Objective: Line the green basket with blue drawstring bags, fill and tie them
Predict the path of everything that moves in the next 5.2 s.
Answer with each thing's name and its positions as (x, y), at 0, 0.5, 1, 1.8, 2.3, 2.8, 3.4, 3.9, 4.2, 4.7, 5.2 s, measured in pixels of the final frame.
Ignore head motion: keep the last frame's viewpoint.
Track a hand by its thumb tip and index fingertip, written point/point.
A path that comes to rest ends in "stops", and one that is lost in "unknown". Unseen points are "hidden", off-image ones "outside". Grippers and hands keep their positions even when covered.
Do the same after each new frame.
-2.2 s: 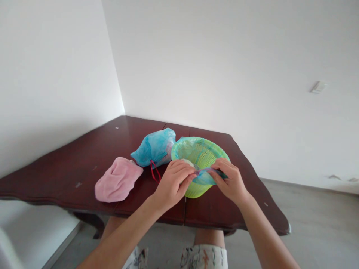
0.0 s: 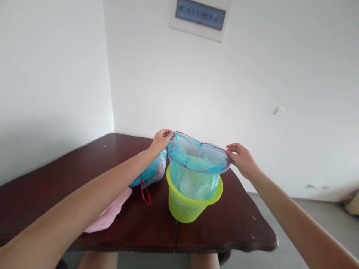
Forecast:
blue drawstring bag with white contents: (196, 166) (199, 177) (199, 192) (198, 181) (205, 215) (213, 227) (217, 213) (221, 224) (230, 238) (219, 216) (228, 260)
left hand: (173, 133)/(173, 135) (170, 144)/(161, 148) (157, 159)/(157, 167) (163, 136)/(161, 118) (212, 151)/(200, 118) (220, 175)/(202, 143) (214, 181)/(210, 161) (208, 181)/(204, 168) (235, 229)/(220, 208) (217, 208)/(211, 203) (208, 167)/(210, 174)
right hand: (223, 152)/(227, 149) (223, 177)/(224, 180) (246, 190)/(241, 184) (263, 161)/(253, 155) (208, 172)/(211, 135) (233, 164)/(214, 135) (248, 166)/(224, 142) unknown

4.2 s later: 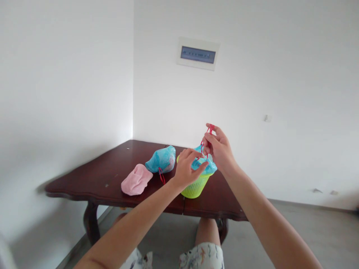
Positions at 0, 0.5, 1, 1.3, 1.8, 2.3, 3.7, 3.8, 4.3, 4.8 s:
blue drawstring bag with white contents: (204, 163) (202, 163) (201, 166) (199, 167) (196, 171) (197, 174) (194, 177) (198, 177) (202, 169) (196, 174)
left hand: (208, 165)/(203, 161) (205, 168)/(203, 169) (197, 140)/(199, 146) (191, 134)/(188, 143) (199, 158)/(192, 154) (203, 150)/(198, 168) (196, 158)/(209, 149) (200, 163)/(216, 153) (189, 171)/(188, 184) (196, 176)/(198, 173)
right hand: (204, 134)/(206, 127) (209, 132)/(210, 124) (204, 132)/(199, 136) (218, 127)/(212, 129) (200, 146)/(190, 143) (201, 149)/(202, 146) (198, 159)/(192, 167) (202, 157)/(194, 161) (213, 145)/(211, 153) (195, 169)/(195, 172)

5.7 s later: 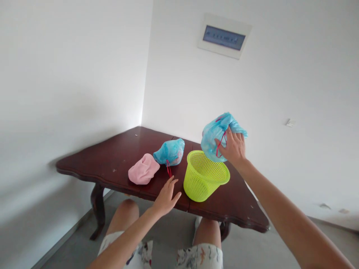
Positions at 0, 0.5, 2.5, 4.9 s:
blue drawstring bag with white contents: (220, 137) (194, 145) (195, 150) (195, 150)
pink cloth: (143, 170) (143, 170) (226, 186) (178, 194)
left hand: (180, 192)/(179, 180) (176, 194)/(179, 186) (193, 186)/(191, 166) (191, 193)/(178, 174)
right hand: (216, 139)/(224, 124) (193, 134)/(197, 130) (226, 176)/(223, 174) (178, 187)/(178, 178)

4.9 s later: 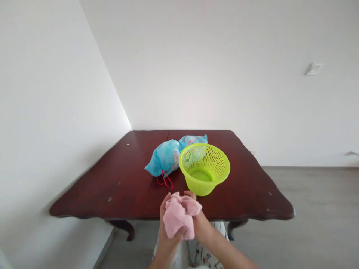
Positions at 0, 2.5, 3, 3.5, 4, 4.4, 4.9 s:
blue drawstring bag with pinkish contents: (164, 158) (191, 127) (212, 145) (201, 141) (202, 139) (201, 136) (199, 139)
pink cloth: (180, 214) (136, 175) stops
green plastic basket: (204, 170) (192, 173) (184, 172) stops
left hand: (191, 224)/(173, 196) (184, 123)/(183, 127) (198, 144)/(202, 140) (195, 137)/(196, 134) (195, 138)/(195, 133) (194, 133)/(193, 136) (194, 130)/(193, 135)
right hand: (177, 213)/(175, 199) (213, 172)/(207, 168) (208, 140)/(206, 143) (198, 132)/(202, 137) (196, 136)/(197, 137) (196, 135)/(198, 137) (195, 135)/(195, 131)

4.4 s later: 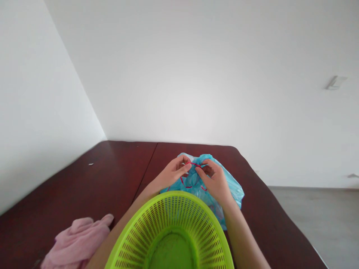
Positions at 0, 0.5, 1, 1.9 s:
blue drawstring bag with pinkish contents: (209, 187) (207, 190) (204, 192) (195, 180)
left hand: (192, 166)/(190, 167) (194, 164)/(190, 168) (193, 174)/(193, 171) (181, 154)/(175, 154)
right hand: (195, 169)/(197, 170) (194, 172)/(194, 160) (194, 172)/(198, 162) (240, 163)/(240, 165)

